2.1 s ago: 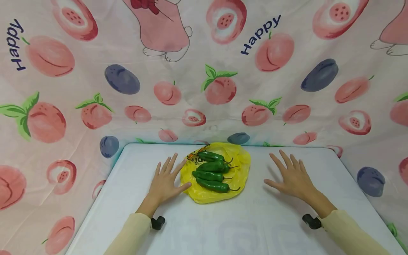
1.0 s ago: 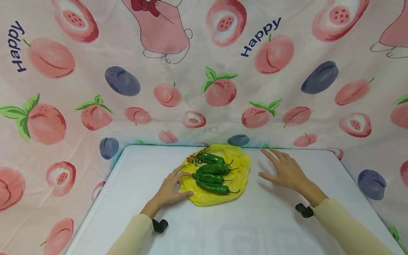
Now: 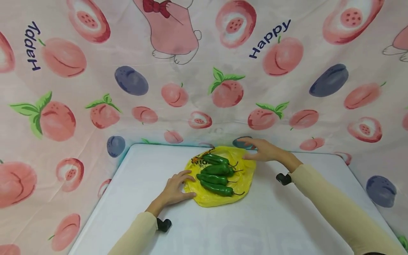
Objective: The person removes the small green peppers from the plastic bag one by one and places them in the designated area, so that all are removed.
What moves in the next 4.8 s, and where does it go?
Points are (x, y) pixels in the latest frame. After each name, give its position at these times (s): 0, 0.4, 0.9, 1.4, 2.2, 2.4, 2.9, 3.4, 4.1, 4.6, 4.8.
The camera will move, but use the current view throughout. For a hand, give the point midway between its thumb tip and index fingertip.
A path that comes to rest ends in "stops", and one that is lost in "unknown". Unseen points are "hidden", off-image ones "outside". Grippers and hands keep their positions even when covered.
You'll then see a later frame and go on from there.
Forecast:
small green pepper: (217, 170) (217, 170) (217, 170) (217, 170) (215, 169) (215, 170) (215, 170) (217, 165) (218, 162) (221, 162) (223, 162)
right hand: (241, 149) (231, 150) (219, 156) (214, 167) (215, 171) (215, 171) (216, 170) (218, 167) (220, 163) (225, 164) (228, 165)

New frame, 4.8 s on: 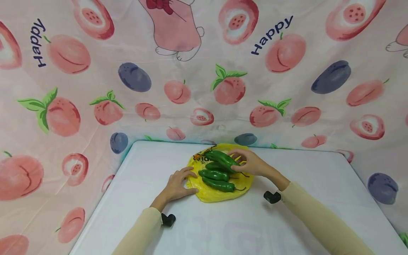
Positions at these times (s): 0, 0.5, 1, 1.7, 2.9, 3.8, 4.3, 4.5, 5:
small green pepper: (225, 159) (232, 160) (243, 157) (264, 155) (273, 159) stops
right hand: (229, 162) (236, 162) (247, 159) (265, 156) (273, 158) stops

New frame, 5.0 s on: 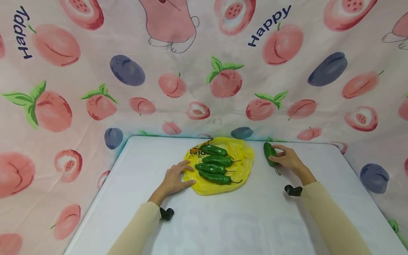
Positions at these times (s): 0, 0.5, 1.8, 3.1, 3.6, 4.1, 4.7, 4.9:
right hand: (271, 152) (271, 152) (270, 152) (258, 143) (248, 142) (238, 142) (227, 141) (223, 142)

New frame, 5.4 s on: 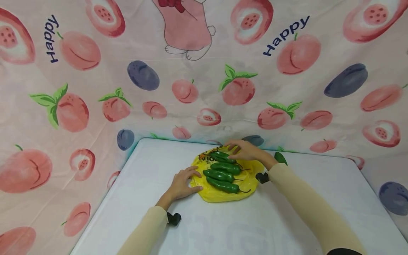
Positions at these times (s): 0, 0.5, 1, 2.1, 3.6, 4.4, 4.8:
small green pepper: (222, 157) (221, 156) (221, 157) (222, 156) (227, 152) (236, 152) (244, 152)
right hand: (227, 152) (223, 155) (222, 157) (224, 159) (228, 155) (235, 155) (243, 154)

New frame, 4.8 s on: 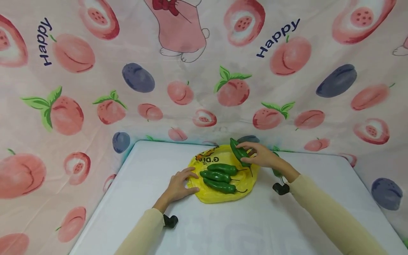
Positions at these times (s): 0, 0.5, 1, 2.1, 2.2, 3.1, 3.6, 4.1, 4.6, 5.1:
small green pepper: (240, 152) (252, 152) (267, 152) (293, 158) (293, 158) (291, 163) (289, 166) stops
right hand: (239, 154) (252, 153) (267, 153) (292, 158) (292, 158) (289, 162) (286, 164) stops

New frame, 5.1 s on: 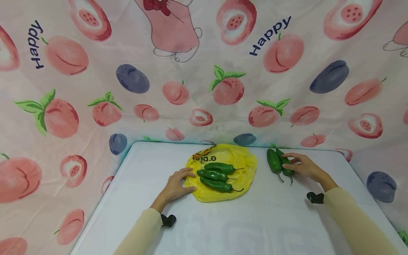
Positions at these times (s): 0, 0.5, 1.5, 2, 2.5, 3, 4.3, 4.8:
right hand: (283, 161) (284, 161) (287, 154) (278, 151) (264, 148) (249, 147) (220, 155) (218, 163)

